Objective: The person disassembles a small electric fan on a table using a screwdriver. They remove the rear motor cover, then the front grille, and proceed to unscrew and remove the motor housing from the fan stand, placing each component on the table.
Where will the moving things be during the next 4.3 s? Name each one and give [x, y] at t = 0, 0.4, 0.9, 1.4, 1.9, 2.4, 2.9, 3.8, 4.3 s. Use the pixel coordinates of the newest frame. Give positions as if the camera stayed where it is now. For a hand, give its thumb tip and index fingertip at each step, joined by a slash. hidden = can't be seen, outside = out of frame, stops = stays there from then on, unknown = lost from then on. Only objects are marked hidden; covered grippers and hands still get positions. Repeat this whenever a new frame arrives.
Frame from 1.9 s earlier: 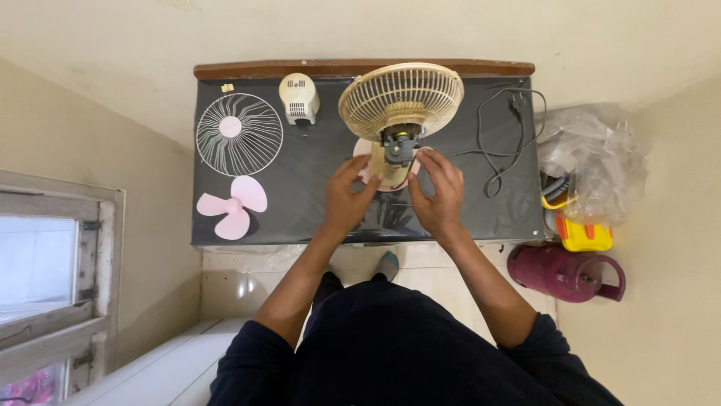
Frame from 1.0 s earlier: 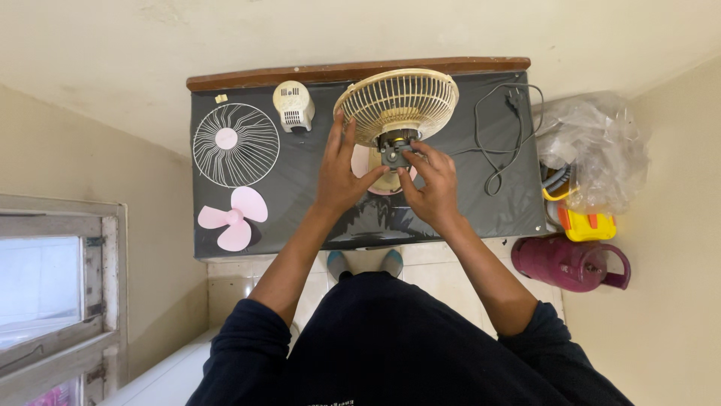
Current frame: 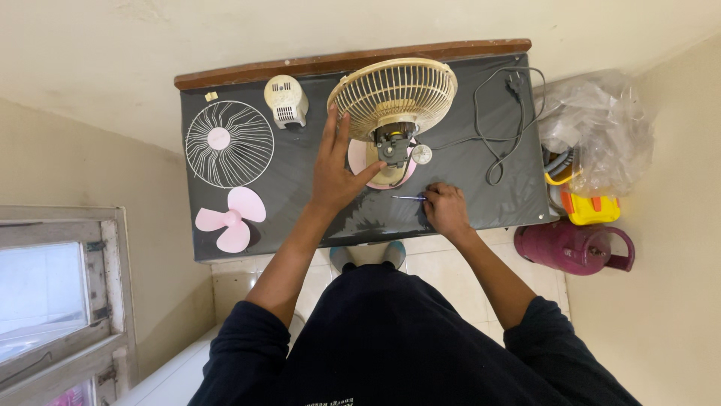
blue-handled screwdriver: [421, 198] [426, 195] [441, 169] [433, 152] [420, 145] [420, 144] [417, 143] hidden hidden
left hand: [383, 165]/[345, 112] [382, 165]/[344, 111] [380, 165]/[349, 113] [373, 158]/[348, 113] [355, 149]/[351, 110] stops
right hand: [426, 203]/[425, 195] [429, 201]/[430, 193] [448, 179]/[448, 169] [441, 161]/[440, 151] [434, 152]/[427, 140] [434, 152]/[425, 138] [430, 150]/[421, 136] [394, 123]/[410, 114] [389, 124]/[399, 111]

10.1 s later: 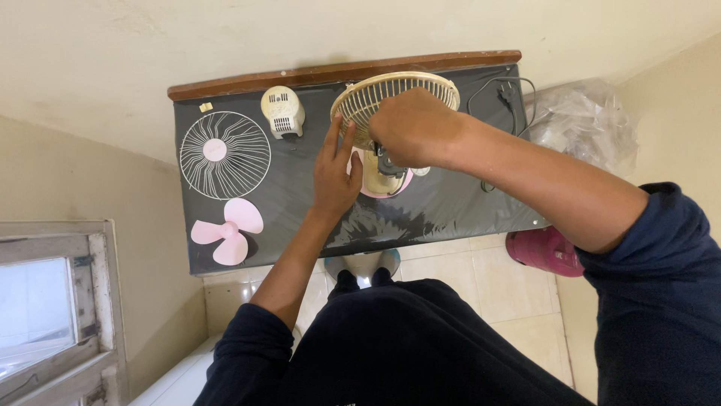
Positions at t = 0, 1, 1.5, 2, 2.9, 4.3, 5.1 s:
blue-handled screwdriver: hidden hidden hidden [445, 203] [421, 210] stops
right hand: [402, 146]/[392, 145] [413, 139]/[411, 136] [413, 137]/[407, 132] [452, 210]/[446, 199] [427, 214]/[422, 203] [380, 155]/[383, 152] [380, 155]/[383, 150]

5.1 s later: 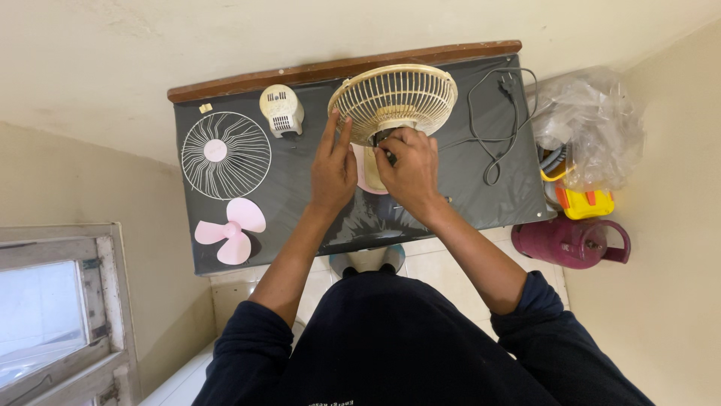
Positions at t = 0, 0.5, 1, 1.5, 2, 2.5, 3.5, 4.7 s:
small screw: hidden hidden hidden hidden hidden hidden [394, 141] [395, 175]
left hand: [349, 148]/[350, 116] [349, 148]/[350, 116] [349, 148]/[350, 116] [348, 148]/[350, 117] [349, 147]/[350, 116] [350, 148]/[352, 117] [358, 154]/[347, 123] [393, 182]/[392, 175]
right hand: [376, 151]/[379, 147] [375, 152]/[381, 148] [375, 153]/[380, 143] [375, 152]/[379, 143] [377, 151]/[378, 145] [376, 150]/[377, 146] [396, 147]/[395, 135] [400, 177]/[395, 169]

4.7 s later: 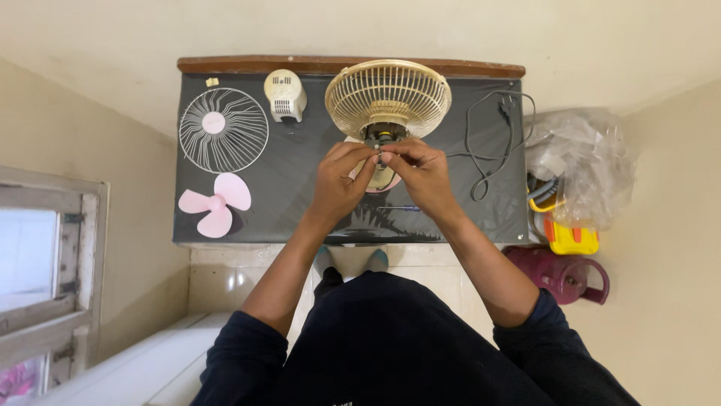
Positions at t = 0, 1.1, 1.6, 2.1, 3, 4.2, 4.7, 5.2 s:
small screw: [379, 152] [287, 153] [292, 139] stops
left hand: [376, 159]/[376, 152] [272, 153]/[277, 151] [281, 138]/[284, 136] [279, 135]/[282, 133] [276, 164]/[273, 151] [347, 193]/[342, 170] [366, 170]/[361, 144] [368, 162]/[362, 135]
right hand: [384, 158]/[381, 150] [280, 154]/[280, 150] [286, 138]/[288, 137] [285, 135]/[284, 131] [295, 155]/[299, 142] [386, 192]/[395, 175] [387, 171]/[397, 147] [386, 163]/[394, 138]

